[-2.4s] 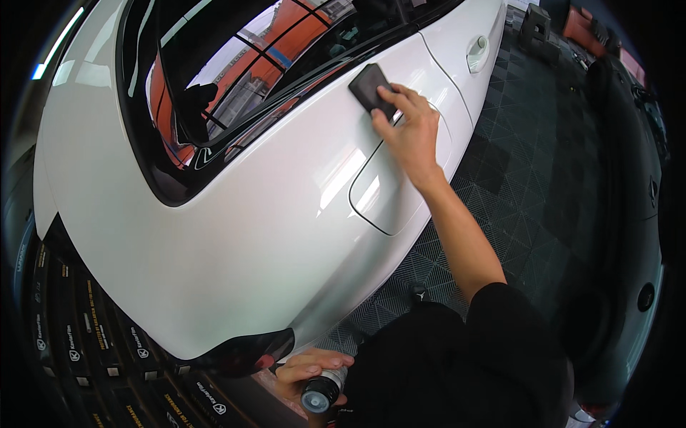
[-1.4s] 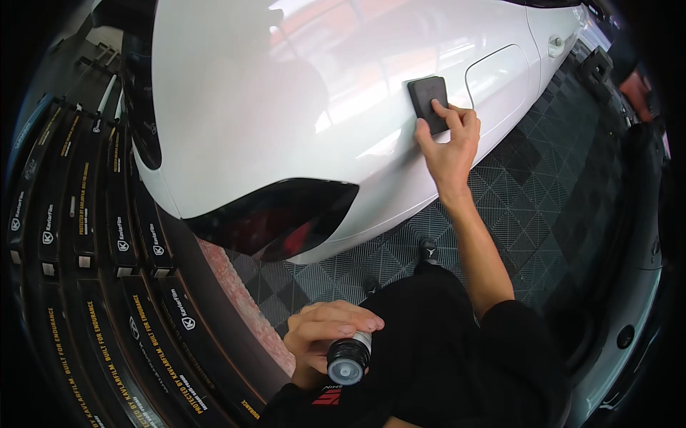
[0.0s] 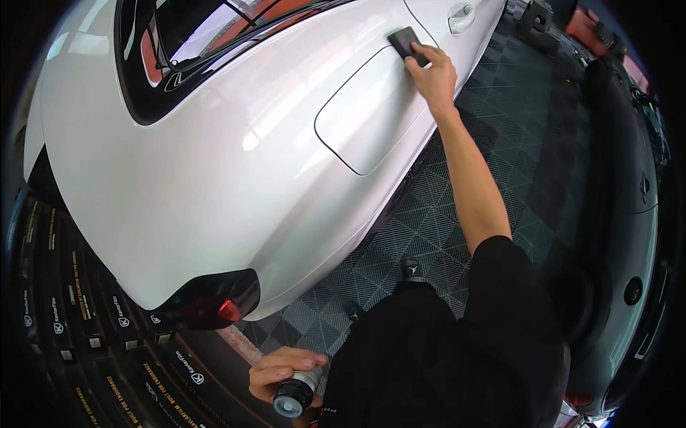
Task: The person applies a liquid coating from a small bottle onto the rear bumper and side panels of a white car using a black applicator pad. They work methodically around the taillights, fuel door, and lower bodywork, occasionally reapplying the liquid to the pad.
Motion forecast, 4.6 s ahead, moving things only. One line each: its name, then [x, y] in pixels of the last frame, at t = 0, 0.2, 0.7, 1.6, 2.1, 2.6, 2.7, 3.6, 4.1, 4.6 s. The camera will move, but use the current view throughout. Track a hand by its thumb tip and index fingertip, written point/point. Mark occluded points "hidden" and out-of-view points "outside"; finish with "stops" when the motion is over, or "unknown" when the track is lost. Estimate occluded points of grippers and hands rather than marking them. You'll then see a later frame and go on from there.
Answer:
black applicator pad: [408, 47] [430, 37] [330, 165] [344, 145] [422, 60] [422, 88] [405, 114] [270, 282] [353, 181] [436, 84]
small coating bottle: [298, 392] [304, 394] [281, 408] [275, 411] [311, 393] [299, 395] [296, 393] [268, 410] [285, 392] [311, 343]
left hand: [332, 401]/[283, 370] [334, 407]/[287, 369] [304, 420]/[273, 387] [306, 417]/[263, 391] [337, 406]/[298, 372] [324, 409]/[290, 374] [316, 411]/[287, 376] [286, 423]/[262, 396] [307, 407]/[276, 371] [339, 362]/[306, 319]
right hand: [410, 58]/[415, 44] [424, 48]/[431, 38] [321, 187]/[335, 168] [341, 167]/[345, 145] [419, 72]/[426, 57] [415, 101]/[425, 87] [397, 130]/[408, 113] [276, 292]/[274, 285] [351, 198]/[357, 184] [431, 96]/[440, 85]

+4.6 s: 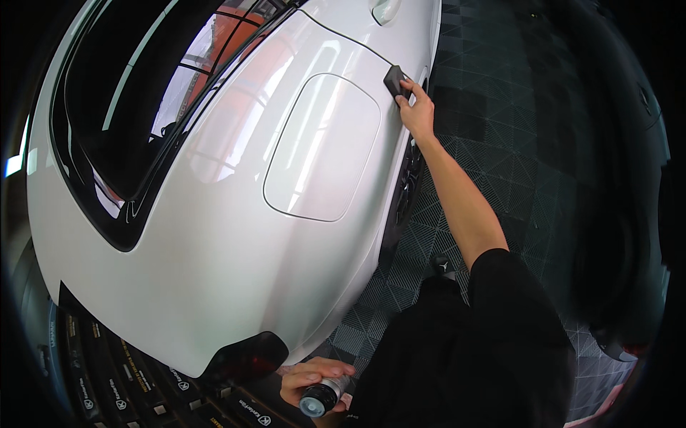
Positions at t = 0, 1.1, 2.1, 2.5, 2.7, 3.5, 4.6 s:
black applicator pad: [398, 83] [326, 292] [391, 145] [412, 76] [411, 84] [391, 199] [348, 65]
small coating bottle: [324, 395] outside [373, 381] [390, 352] [385, 354] [369, 391] [396, 370]
left hand: [354, 406]/[313, 377] outside/[312, 424] [389, 395]/[373, 359] [409, 366]/[387, 325] [404, 368]/[382, 327] [383, 401]/[368, 372] [413, 383]/[396, 351]
right hand: [398, 98]/[402, 83] [326, 306]/[334, 287] [391, 162]/[397, 141] [411, 89]/[417, 74] [411, 101]/[415, 86] [386, 210]/[393, 196] [365, 91]/[351, 57]

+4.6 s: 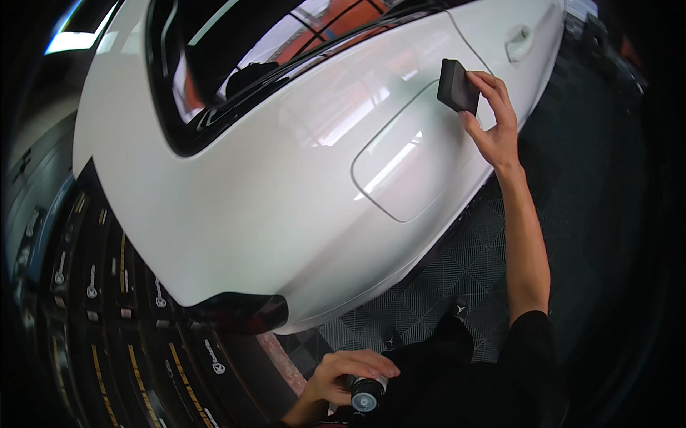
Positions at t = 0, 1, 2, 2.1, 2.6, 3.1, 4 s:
black applicator pad: [459, 88] [121, 143] [198, 289] [196, 270] [138, 70] [196, 213] [154, 78]
small coating bottle: [368, 392] [270, 411] [246, 418] [247, 417] [260, 427] outside [262, 422]
left hand: [374, 409]/[378, 375] [283, 422]/[260, 403] [258, 427]/[237, 409] [260, 426]/[238, 407] outside/[252, 415] outside/[255, 418] outside/[255, 410]
right hand: [464, 119]/[465, 82] [132, 151]/[115, 134] [213, 293]/[192, 287] [213, 276]/[189, 270] [148, 80]/[137, 60] [217, 225]/[193, 214] [171, 87]/[149, 74]

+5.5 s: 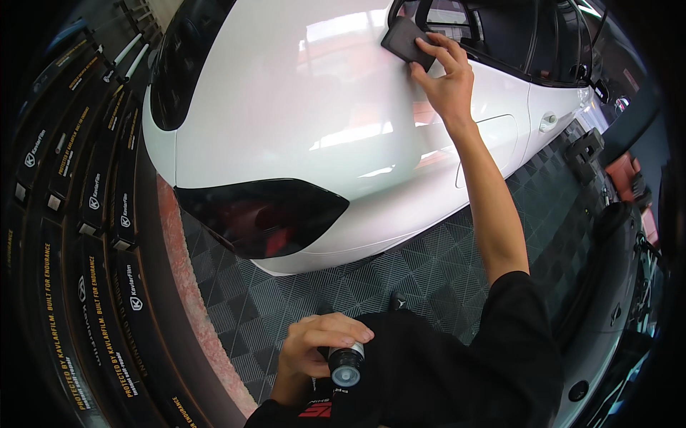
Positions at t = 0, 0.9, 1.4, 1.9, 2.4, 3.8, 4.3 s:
black applicator pad: [409, 44] [427, 83] [425, 156] [439, 81] [452, 131] [485, 133] [491, 87]
small coating bottle: [346, 364] [371, 348] [418, 328] [462, 312] [477, 296] [496, 294] [503, 292]
left hand: [363, 371]/[352, 339] [384, 357]/[382, 323] [427, 338]/[427, 302] [469, 319]/[466, 286] [486, 309]/[480, 271] [501, 302]/[497, 271] [506, 301]/[506, 269]
right hand: [414, 69]/[417, 45] [434, 104]/[433, 85] [440, 169]/[436, 155] [449, 100]/[450, 86] [467, 141]/[465, 129] [494, 146]/[494, 135] [496, 103]/[499, 94]

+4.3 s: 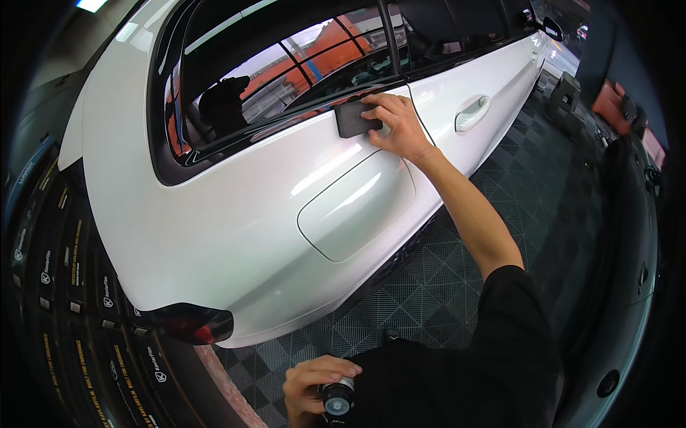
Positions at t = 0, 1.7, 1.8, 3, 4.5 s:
black applicator pad: [358, 118] [296, 251] [287, 258] [435, 160] [304, 276]
small coating bottle: [339, 396] outside outside outside outside
left hand: [357, 400]/[340, 375] outside outside outside/[310, 415] outside
right hand: [374, 133]/[370, 121] [296, 267]/[306, 242] [287, 275]/[296, 251] [432, 173]/[443, 155] [303, 290]/[306, 280]

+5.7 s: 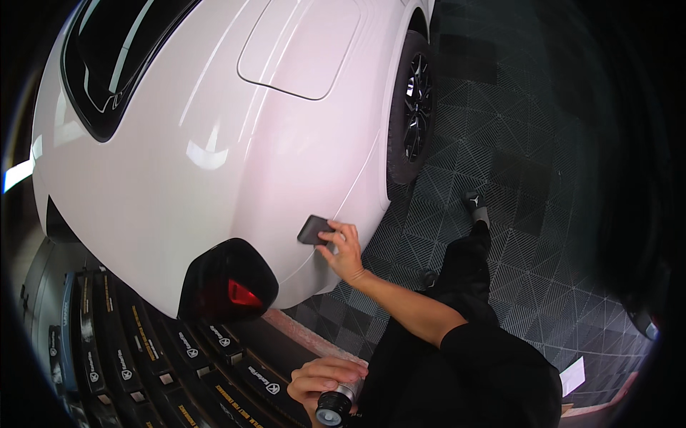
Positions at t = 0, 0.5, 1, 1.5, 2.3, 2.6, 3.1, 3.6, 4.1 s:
black applicator pad: [316, 231] [366, 104] [403, 18] [383, 131] [572, 102] [597, 143] [590, 27] hidden hidden
small coating bottle: [338, 402] [352, 370] [416, 235] [388, 334] [545, 39] outside hidden hidden hidden
left hand: [358, 409]/[326, 381] [378, 391]/[343, 348] [439, 276]/[404, 200] [420, 352]/[380, 293] [561, 57]/[551, 29] [549, 5]/outside unknown
right hand: [319, 247]/[321, 233] [369, 123]/[373, 106] [400, 28]/[407, 12] [379, 147]/[387, 122] [577, 105]/[574, 105] [601, 138]/[597, 146] [597, 64]/[592, 67] unknown

